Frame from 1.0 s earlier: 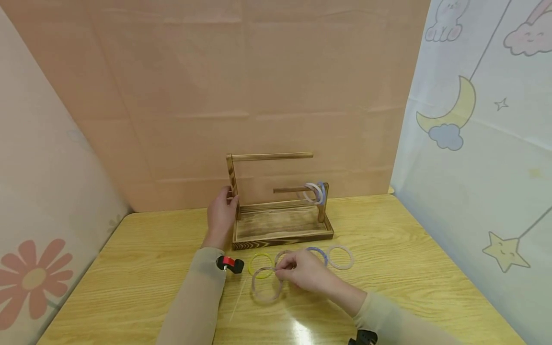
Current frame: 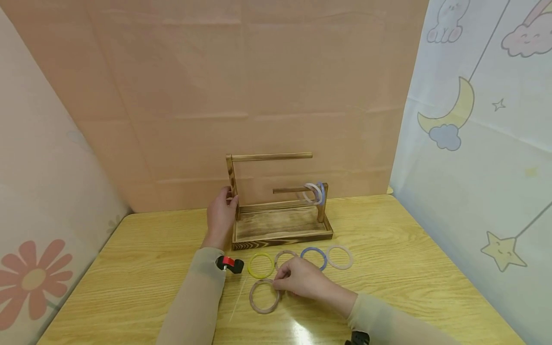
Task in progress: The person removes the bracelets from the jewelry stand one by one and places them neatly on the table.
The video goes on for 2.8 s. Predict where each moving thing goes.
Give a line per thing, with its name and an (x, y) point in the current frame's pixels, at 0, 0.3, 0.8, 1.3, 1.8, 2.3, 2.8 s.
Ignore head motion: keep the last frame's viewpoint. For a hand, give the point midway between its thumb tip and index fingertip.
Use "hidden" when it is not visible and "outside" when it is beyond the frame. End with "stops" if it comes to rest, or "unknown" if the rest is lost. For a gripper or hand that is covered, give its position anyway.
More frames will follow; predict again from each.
right hand: (276, 293) (277, 294) (277, 292) (278, 290) (281, 265) (298, 222) (311, 203)

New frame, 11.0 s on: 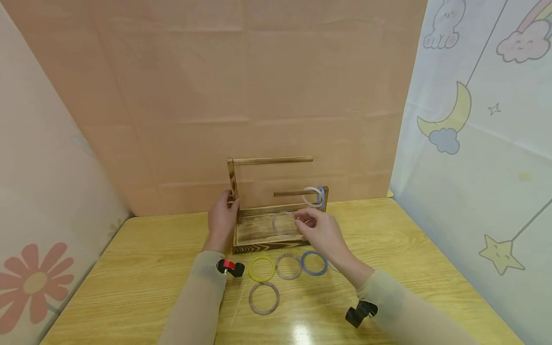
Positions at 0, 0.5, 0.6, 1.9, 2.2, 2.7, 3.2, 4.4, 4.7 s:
translucent pinkish-brown bangle: (285, 224) (288, 241) (289, 242) (296, 282) (298, 287) (296, 291) stops
right hand: (298, 221) (301, 234) (302, 237) (307, 275) (308, 280) (308, 286) (306, 287) (311, 258) (315, 238)

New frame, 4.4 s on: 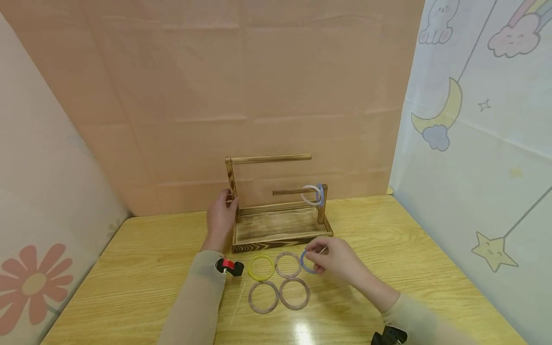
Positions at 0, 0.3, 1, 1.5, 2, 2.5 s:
right hand: (310, 258) (315, 238) (322, 208) (321, 194) (321, 191) (319, 189)

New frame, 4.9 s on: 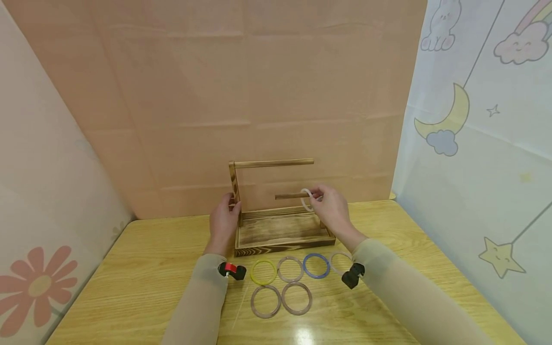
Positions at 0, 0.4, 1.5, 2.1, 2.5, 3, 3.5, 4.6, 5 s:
white bangle: (308, 199) (303, 197) (296, 204) (297, 209) (293, 213) (290, 212) (291, 217) (316, 242) (324, 253)
left hand: (240, 199) (240, 197) (245, 205) (250, 210) (249, 213) (246, 210) (244, 208) stops
right hand: (314, 196) (310, 194) (303, 200) (305, 205) (301, 208) (299, 207) (301, 213) (328, 237) (338, 249)

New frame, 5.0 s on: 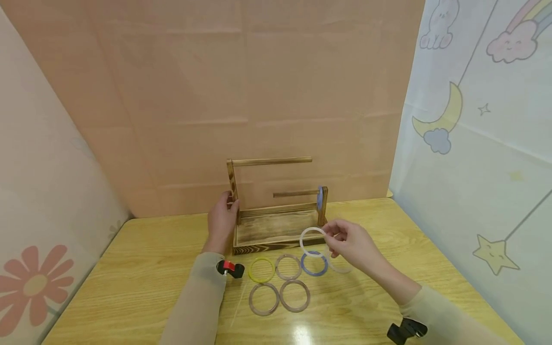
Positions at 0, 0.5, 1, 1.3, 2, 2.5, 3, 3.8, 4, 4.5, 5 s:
white bangle: (314, 241) (319, 254) (323, 267) (325, 273) (326, 284) (325, 288) stops
right hand: (327, 238) (333, 249) (337, 261) (337, 268) (339, 279) (337, 284) (337, 285) (336, 286) (336, 283) (334, 261) (332, 231)

